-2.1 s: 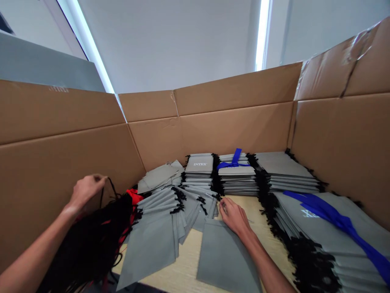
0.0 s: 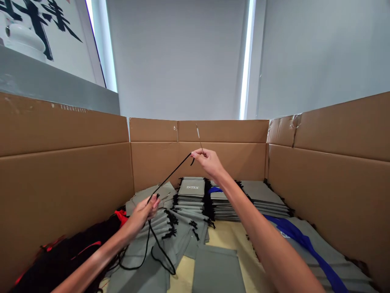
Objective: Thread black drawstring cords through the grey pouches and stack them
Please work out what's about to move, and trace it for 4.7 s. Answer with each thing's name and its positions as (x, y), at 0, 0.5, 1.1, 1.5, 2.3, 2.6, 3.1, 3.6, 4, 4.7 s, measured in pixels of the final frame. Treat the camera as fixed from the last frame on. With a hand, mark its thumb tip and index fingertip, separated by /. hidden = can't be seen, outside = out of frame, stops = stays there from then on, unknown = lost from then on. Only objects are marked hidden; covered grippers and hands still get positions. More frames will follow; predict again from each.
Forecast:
black drawstring cord: (168, 178) (173, 166) (239, 173) (197, 216) (202, 248) stops
thin metal threading needle: (199, 138) (225, 129) (244, 125) (223, 151) (206, 221) (206, 223) (206, 225) stops
black drawstring cord: (137, 265) (169, 238) stops
left hand: (156, 195)/(152, 209) (140, 193)/(130, 204) (123, 212)/(121, 214) (199, 200)/(205, 199) (198, 216)/(198, 218) (198, 220)/(200, 221) (199, 220)/(200, 222) (200, 220)/(200, 220) (198, 216)/(198, 216) (193, 215)/(196, 218)
right hand: (188, 152)/(191, 157) (213, 137)/(214, 140) (240, 141)/(244, 144) (217, 166)/(223, 173) (215, 228)/(212, 233) (214, 231)/(210, 234) (214, 231)/(210, 236) (213, 235)/(210, 240) stops

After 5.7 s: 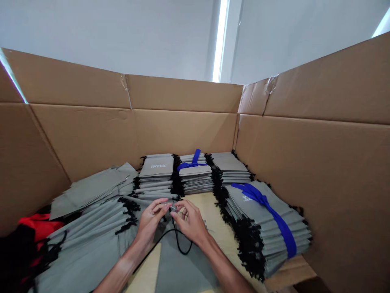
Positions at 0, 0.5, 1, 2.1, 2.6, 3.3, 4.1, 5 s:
grey pouch: (185, 265) (185, 265) (191, 261) (175, 269) (158, 245) (156, 238) (160, 241) (163, 238)
black drawstring cord: (175, 230) (183, 233) (202, 278) (263, 245) (261, 243) (215, 209) (217, 204) (208, 196)
thin metal threading needle: (177, 209) (213, 222) hidden hidden (233, 232) (225, 216) (218, 201) (210, 195)
left hand: (170, 204)/(167, 199) (173, 202)/(173, 201) (199, 232)/(202, 224) (185, 226)/(190, 224) (175, 205)/(176, 202) (162, 202)/(162, 203) (173, 210)/(174, 211) (173, 209)/(177, 210)
right hand: (173, 213)/(173, 207) (180, 207)/(177, 208) (229, 228)/(226, 240) (198, 261)/(190, 262) (187, 218)/(183, 219) (176, 204)/(172, 205) (181, 209)/(176, 212) (185, 207)/(181, 210)

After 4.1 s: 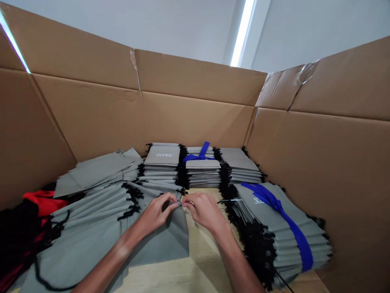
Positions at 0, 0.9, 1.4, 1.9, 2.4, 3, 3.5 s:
grey pouch: (163, 238) (167, 234) (160, 243) (143, 243) (165, 267) (179, 286) outside
black drawstring cord: (224, 203) (215, 194) (202, 220) (204, 230) (210, 226) hidden hidden
thin metal threading needle: (225, 201) (218, 193) (192, 197) (187, 187) hidden hidden hidden
left hand: (177, 204)/(178, 205) (177, 203)/(181, 204) (176, 200)/(174, 209) (170, 186)/(165, 197) (193, 203)/(191, 208) (176, 216)/(185, 214) (153, 234)/(165, 232)
right hand: (186, 204)/(180, 207) (190, 203)/(186, 205) (196, 199)/(199, 199) (209, 192)/(208, 194) (203, 204)/(201, 215) (196, 222)/(190, 219) (199, 236)/(197, 239)

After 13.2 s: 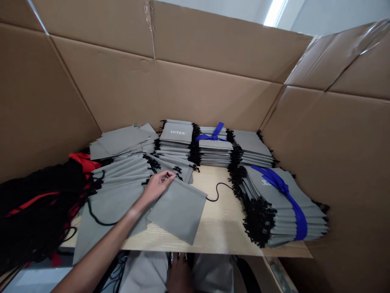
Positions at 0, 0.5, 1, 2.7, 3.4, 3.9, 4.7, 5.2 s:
grey pouch: (179, 210) (178, 208) (177, 206) (180, 185) (186, 186) (188, 187) (193, 184) (193, 184)
black drawstring cord: hidden hidden hidden hidden hidden outside outside (60, 48)
left hand: (176, 176)/(175, 178) (176, 175)/(175, 177) (176, 175)/(173, 174) (174, 157)/(173, 162) (98, 167)/(95, 169) outside unknown

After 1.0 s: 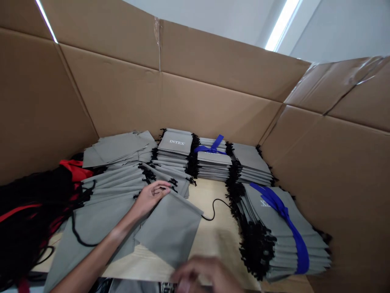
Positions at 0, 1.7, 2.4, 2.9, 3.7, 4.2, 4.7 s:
grey pouch: (170, 230) (175, 204) (182, 205) (184, 205) (189, 210) (189, 210) (181, 212)
black drawstring cord: hidden hidden hidden outside outside (66, 66) (144, 120)
left hand: (172, 190)/(170, 188) (171, 170)/(170, 175) (91, 177)/(87, 179) outside unknown

